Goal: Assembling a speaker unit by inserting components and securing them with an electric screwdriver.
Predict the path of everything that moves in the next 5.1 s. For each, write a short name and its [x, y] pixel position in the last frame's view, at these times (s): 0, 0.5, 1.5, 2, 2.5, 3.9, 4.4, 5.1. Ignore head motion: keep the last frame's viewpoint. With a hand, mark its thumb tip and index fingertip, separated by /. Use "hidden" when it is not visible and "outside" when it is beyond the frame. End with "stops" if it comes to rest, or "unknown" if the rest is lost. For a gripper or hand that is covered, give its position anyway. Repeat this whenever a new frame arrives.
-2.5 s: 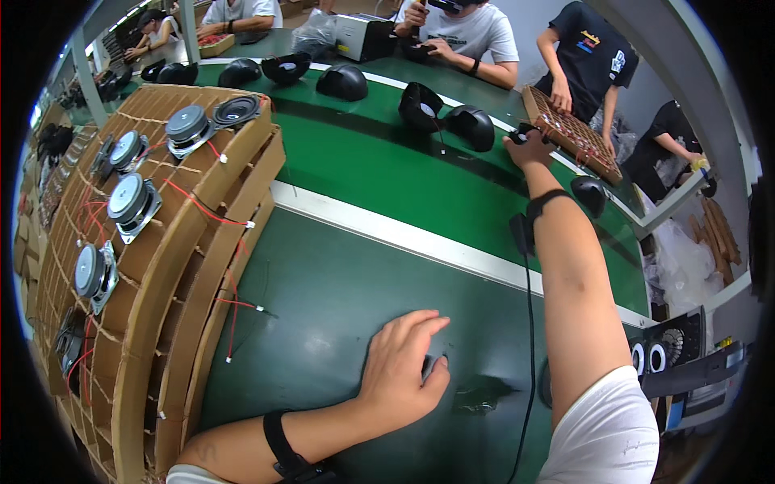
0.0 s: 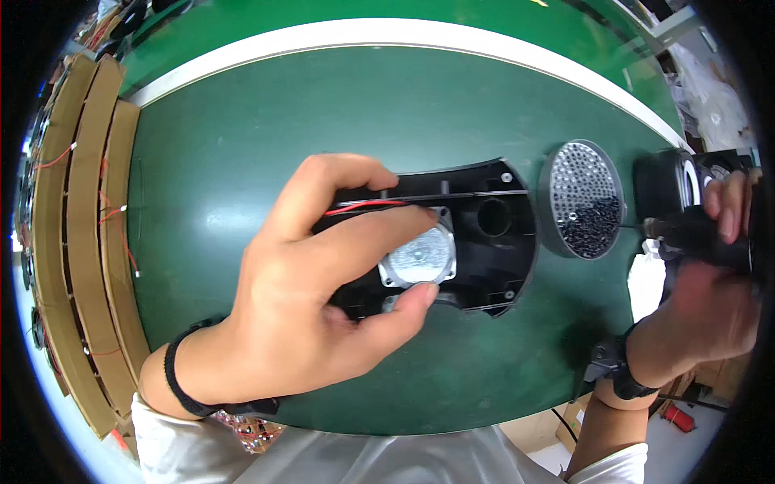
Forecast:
black speaker housing with driver: [430, 242] [417, 238] [461, 238] [471, 234] [472, 237] [427, 266] [462, 267] [480, 262]
electric screwdriver: [708, 234] [710, 181] [659, 269] [615, 315] [586, 339] [715, 173] [722, 246] [639, 332]
left hand: [408, 294]/[416, 225] [387, 293]/[402, 219] [405, 275]/[425, 215] [422, 287]/[452, 220] [427, 289]/[461, 222] [370, 328]/[416, 231] [400, 321]/[444, 246] [417, 317]/[453, 246]

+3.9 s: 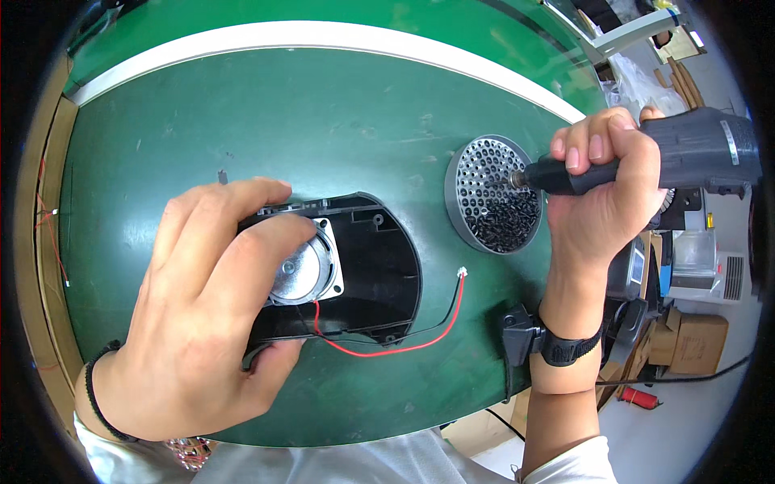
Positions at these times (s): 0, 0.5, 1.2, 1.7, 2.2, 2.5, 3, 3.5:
black speaker housing with driver: [325, 271] [347, 274] [346, 270] [361, 262] [367, 270] [363, 261] [331, 281] [297, 219]
electric screwdriver: [648, 157] [663, 235] [565, 332] [504, 336] [461, 360] [542, 474] [749, 209] [749, 209]
left hand: [265, 334]/[297, 232] [299, 329]/[331, 248] [312, 323]/[338, 247] [314, 306]/[335, 248] [316, 306]/[341, 250] [301, 324]/[331, 254] [306, 317]/[333, 250] [186, 162]/[227, 63]
right hand: [627, 117]/[613, 134] [737, 261]/[723, 264] [642, 455]/[655, 382] [602, 478]/[680, 364] outside/[586, 366] outside/[632, 279] unknown

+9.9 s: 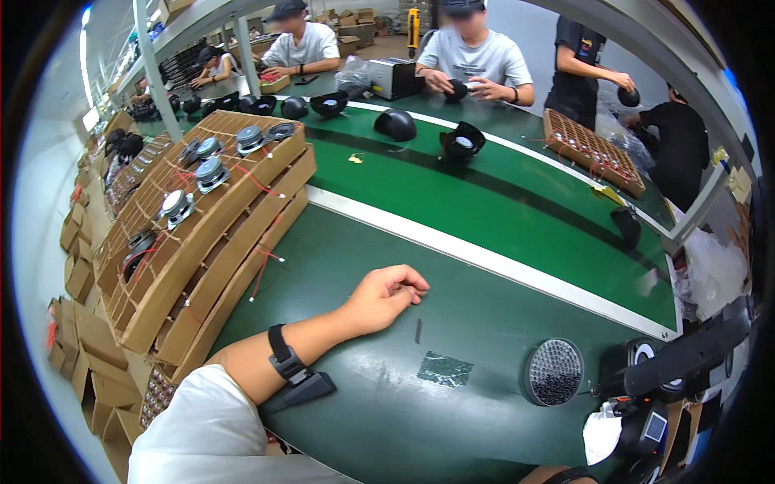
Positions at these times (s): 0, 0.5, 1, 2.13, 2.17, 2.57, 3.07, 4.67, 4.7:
left hand: [412, 292]/[423, 289] [417, 294]/[428, 289] [421, 295]/[430, 290] [422, 294]/[430, 291] [423, 293]/[431, 291] [465, 469]/[519, 396] [513, 443]/[563, 391] [397, 175]/[408, 177] [399, 171]/[410, 173]

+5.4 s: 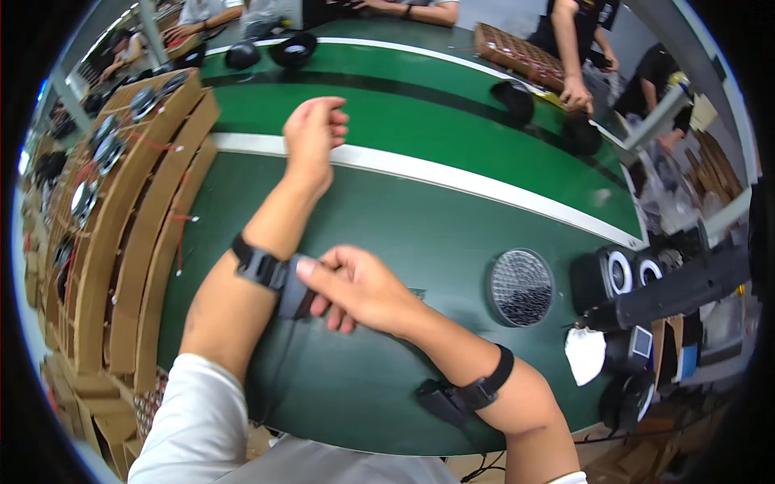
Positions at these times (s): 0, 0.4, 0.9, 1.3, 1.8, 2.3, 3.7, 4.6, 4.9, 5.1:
left hand: [331, 101]/[341, 102] [463, 307]/[460, 297] [471, 357]/[468, 336] [474, 383]/[477, 354] [469, 372]/[479, 333] [423, 262]/[435, 254] [466, 370]/[460, 347] [477, 382]/[465, 365] [527, 383]/[518, 355] [542, 360]/[520, 345]
right hand: [309, 259]/[318, 276] [520, 108]/[505, 115] [472, 98]/[474, 110] [560, 88]/[550, 90] [520, 111]/[510, 117] [549, 128]/[537, 132] [432, 168]/[421, 182] [378, 205]/[383, 208] [386, 219]/[394, 220] [394, 209]/[401, 217]

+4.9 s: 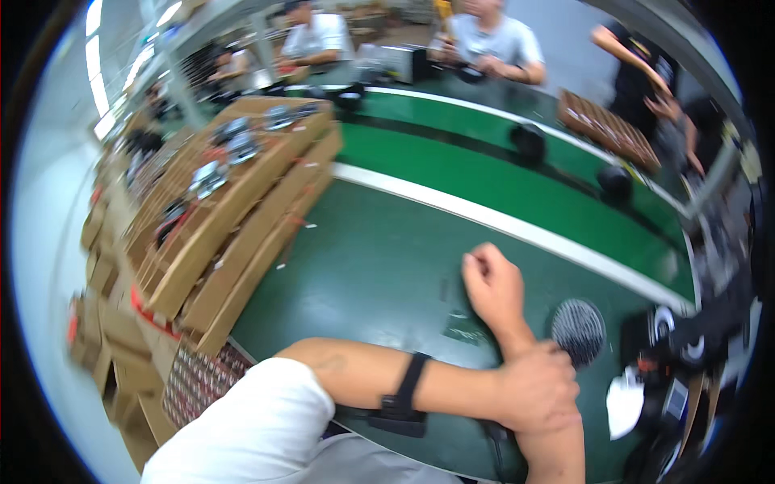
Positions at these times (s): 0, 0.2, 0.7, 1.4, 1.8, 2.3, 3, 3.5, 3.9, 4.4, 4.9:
black speaker housing with driver: hidden hidden hidden hidden [601, 111] [601, 111] [524, 124] [503, 154] [464, 310] [483, 341] [485, 347]
left hand: [559, 415]/[554, 389] [576, 397]/[558, 383] [489, 217]/[487, 225] [422, 221]/[414, 240] [437, 220]/[431, 244] [436, 225]/[430, 248] [452, 229]/[438, 249] [447, 228]/[442, 237] [439, 330]/[477, 263] [456, 358]/[474, 285] [457, 355]/[469, 286]
right hand: [459, 257]/[465, 260] [466, 251]/[472, 259] [507, 229]/[503, 237] [449, 257]/[452, 260] [465, 259]/[466, 265] [477, 208]/[482, 212] [524, 136]/[545, 129] [523, 177]/[540, 180] [506, 360]/[515, 323] [479, 358]/[491, 318] [478, 357]/[493, 317]

